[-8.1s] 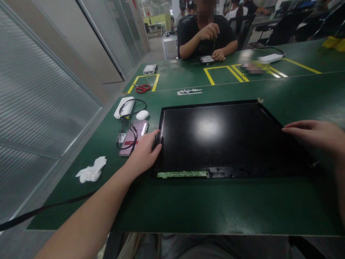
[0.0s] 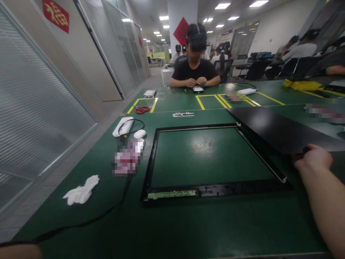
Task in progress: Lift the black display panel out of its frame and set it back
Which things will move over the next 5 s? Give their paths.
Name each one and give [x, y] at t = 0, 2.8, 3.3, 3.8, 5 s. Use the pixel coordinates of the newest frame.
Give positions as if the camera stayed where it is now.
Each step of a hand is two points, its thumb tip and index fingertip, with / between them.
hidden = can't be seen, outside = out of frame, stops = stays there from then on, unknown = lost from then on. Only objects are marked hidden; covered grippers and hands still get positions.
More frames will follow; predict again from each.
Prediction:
black display panel: hidden hidden [281, 127] [269, 124] [202, 146]

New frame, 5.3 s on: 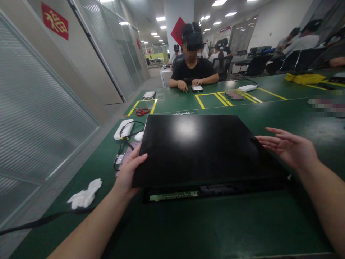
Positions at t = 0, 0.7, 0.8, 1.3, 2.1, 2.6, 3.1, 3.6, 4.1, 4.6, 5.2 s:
black display panel: [198, 147] [200, 149] [199, 150] [200, 152] [205, 153] stops
left hand: [150, 154]/[150, 139] [154, 157]/[154, 145] [154, 157]/[154, 145] [155, 158]/[154, 145] [162, 161]/[161, 149] [160, 158]/[157, 149] [161, 158]/[158, 148] [162, 160]/[159, 150] [163, 161]/[161, 150] [163, 161]/[161, 150] [160, 161]/[159, 150]
right hand: [278, 136]/[266, 129] [279, 135]/[273, 136] [279, 136]/[273, 136] [272, 138]/[271, 139] [271, 139]/[274, 141] [264, 141]/[263, 142] unknown

